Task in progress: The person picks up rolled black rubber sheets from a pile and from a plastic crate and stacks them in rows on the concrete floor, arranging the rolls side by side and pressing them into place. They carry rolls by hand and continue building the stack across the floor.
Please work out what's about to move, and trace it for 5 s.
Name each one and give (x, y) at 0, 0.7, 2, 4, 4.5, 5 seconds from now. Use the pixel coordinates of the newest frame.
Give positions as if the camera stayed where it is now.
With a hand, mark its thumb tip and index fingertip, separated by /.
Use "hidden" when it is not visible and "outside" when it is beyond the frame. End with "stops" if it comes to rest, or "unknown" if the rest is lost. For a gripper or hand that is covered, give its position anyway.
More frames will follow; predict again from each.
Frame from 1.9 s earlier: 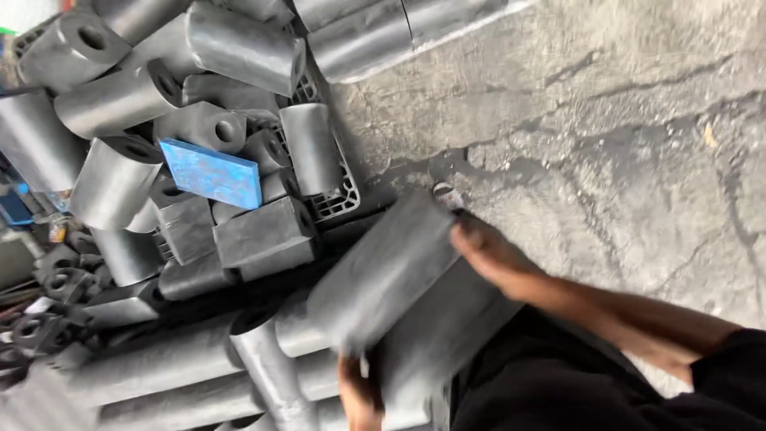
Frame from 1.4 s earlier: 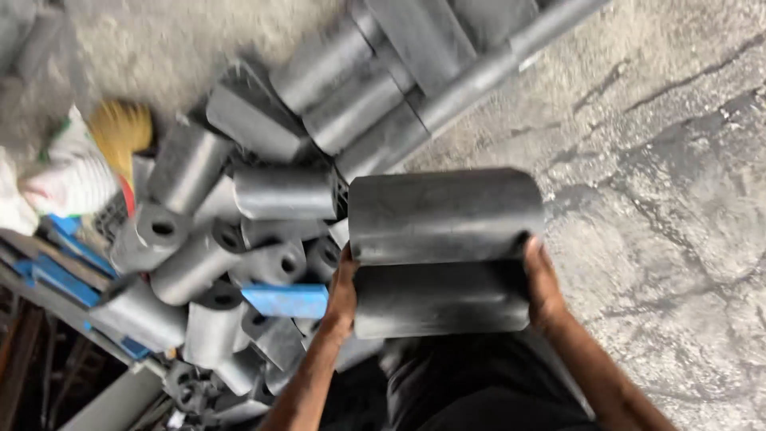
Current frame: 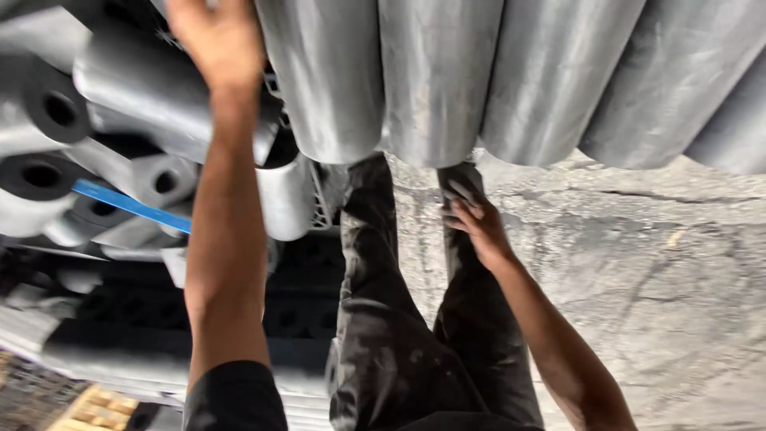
right hand: (458, 200)/(458, 183) (454, 286)/(432, 255) (317, 399)/(312, 385) (279, 423)/(291, 415) unknown

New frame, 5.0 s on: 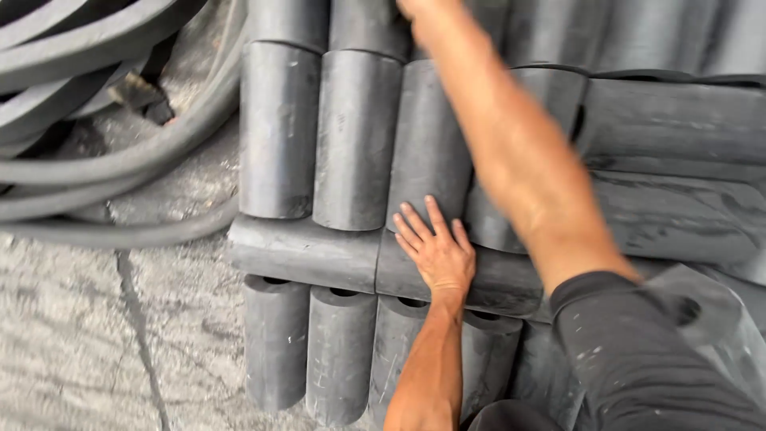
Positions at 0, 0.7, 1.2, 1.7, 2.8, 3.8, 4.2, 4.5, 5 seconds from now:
black rubber roll: (709, 326) (709, 326) (709, 326) (709, 326) (714, 358) (732, 389) (716, 410) (722, 418) outside
black rubber roll: hidden (548, 281) (504, 272) outside outside outside outside outside outside
left hand: (458, 221)/(427, 197) (422, 229)/(399, 209) (474, 246)/(472, 217) outside (661, 369)/(619, 309) (695, 383)/(626, 326) (657, 390)/(583, 349) (668, 400)/(577, 344) outside
right hand: outside (574, 388)/(593, 369) outside/(585, 405) outside/(562, 421) outside outside/(739, 416) outside/(738, 414) outside/(741, 411) outside

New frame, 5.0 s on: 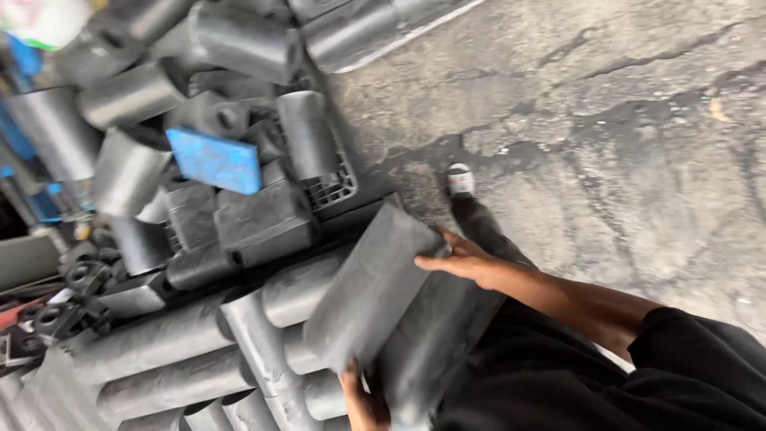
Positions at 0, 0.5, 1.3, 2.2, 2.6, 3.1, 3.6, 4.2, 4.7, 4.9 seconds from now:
black rubber roll: (371, 287) outside outside outside outside hidden hidden hidden hidden hidden
black rubber roll: (437, 341) (540, 20) outside outside outside hidden hidden hidden hidden hidden
black rubber roll: (362, 330) (362, 330) (362, 330) (362, 330) (362, 330) (362, 330) (362, 330) (348, 331) (385, 327) (385, 316)
black rubber roll: (326, 319) (326, 319) (326, 319) (326, 319) (326, 319) (326, 319) (326, 319) (316, 311) (361, 315) (360, 303)
left hand: (350, 364)/(350, 354) outside outside unknown
right hand: (419, 260)/(430, 231) outside outside outside outside (418, 63)/(424, 69) (399, 166)/(404, 167) (303, 328)/(286, 326) (344, 317)/(324, 314) (350, 311)/(338, 306)

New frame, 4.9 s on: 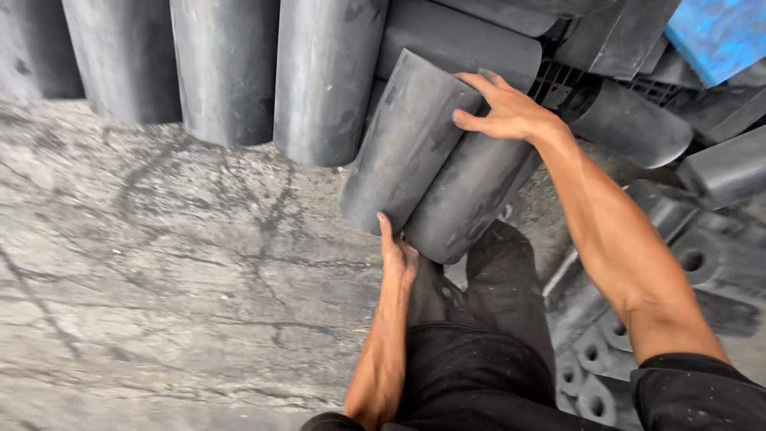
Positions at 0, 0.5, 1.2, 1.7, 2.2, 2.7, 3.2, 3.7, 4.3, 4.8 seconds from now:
black rubber roll: (405, 144) (421, 164) (683, 360) (672, 361) hidden hidden hidden hidden hidden hidden
black rubber roll: (473, 192) (459, 216) (661, 411) (661, 407) hidden hidden hidden hidden hidden hidden
black rubber roll: (225, 69) (225, 69) (225, 69) (225, 69) (225, 69) (225, 69) (216, 72) (268, 94) (277, 102) (382, 152)
black rubber roll: (326, 78) (326, 78) (326, 78) (326, 78) (326, 78) (326, 78) (316, 66) (370, 101) (376, 141) (410, 227)
left hand: (380, 219)/(392, 207) (406, 229)/(409, 212) (654, 381)/(617, 353) (632, 391)/(612, 368) (537, 241)/(523, 230) (250, 160)/(239, 154) (209, 110)/(233, 120) (291, 164)/(291, 171) (290, 183)/(300, 170) (338, 230)/(336, 216)
right hand: (453, 122)/(460, 77) (484, 127)/(490, 105) (745, 401)/(736, 390) (741, 399)/(726, 387) (763, 311)/outside (463, 180)/(463, 154) unknown

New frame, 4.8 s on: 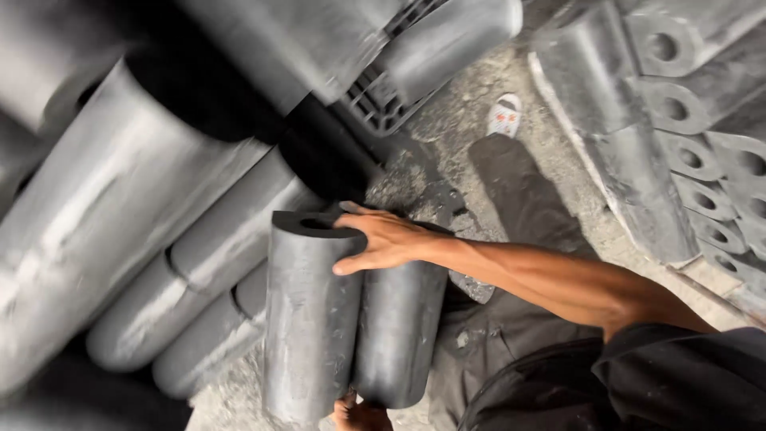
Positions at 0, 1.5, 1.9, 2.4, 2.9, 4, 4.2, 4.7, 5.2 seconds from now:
black rubber roll: (311, 317) outside (667, 24) outside outside outside outside hidden hidden
black rubber roll: (401, 321) (652, 121) (652, 121) hidden hidden (661, 33) (634, 77) (606, 118) hidden
left hand: (350, 393)/(346, 371) outside/(629, 44) outside outside outside (680, 68)/(631, 79) (686, 79)/(651, 89) (668, 95)/(662, 114) (599, 213)/(586, 201)
right hand: (342, 274)/(336, 224) outside outside outside/(759, 305) outside outside (765, 321)/(724, 309) (684, 288)/(644, 282) (659, 239)/(626, 223)

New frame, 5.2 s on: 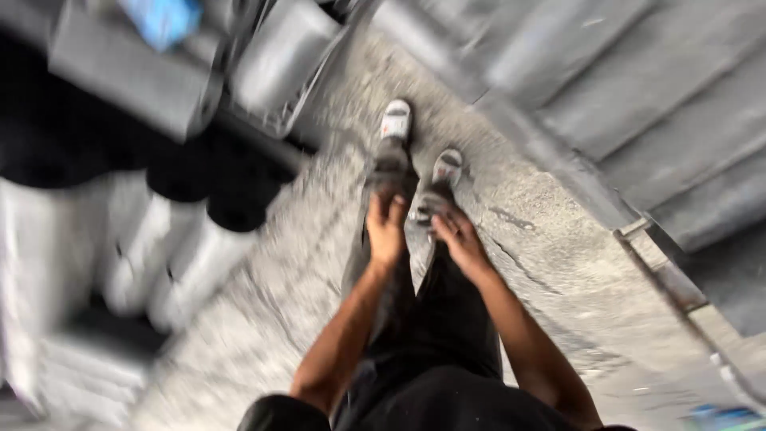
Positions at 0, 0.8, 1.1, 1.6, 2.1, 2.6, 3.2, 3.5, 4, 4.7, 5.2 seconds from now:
left hand: (399, 202)/(395, 190) (214, 352)/(222, 348) (138, 377)/(161, 360) (183, 314)/(191, 303) (248, 328)/(253, 317) (254, 338)/(257, 328) (259, 348)/(262, 337) (262, 344)/(266, 333) (257, 330)/(261, 321) (255, 331)/(261, 323) (248, 338)/(253, 323)
right hand: (436, 227)/(429, 209) (271, 277)/(277, 268) (327, 275)/(344, 263) (361, 318)/(379, 303) (385, 292)/(406, 264) (467, 319)/(486, 310) (456, 257)/(491, 238) (388, 284)/(412, 251) (385, 283)/(409, 255) (455, 247)/(490, 231) (522, 280)/(528, 273)

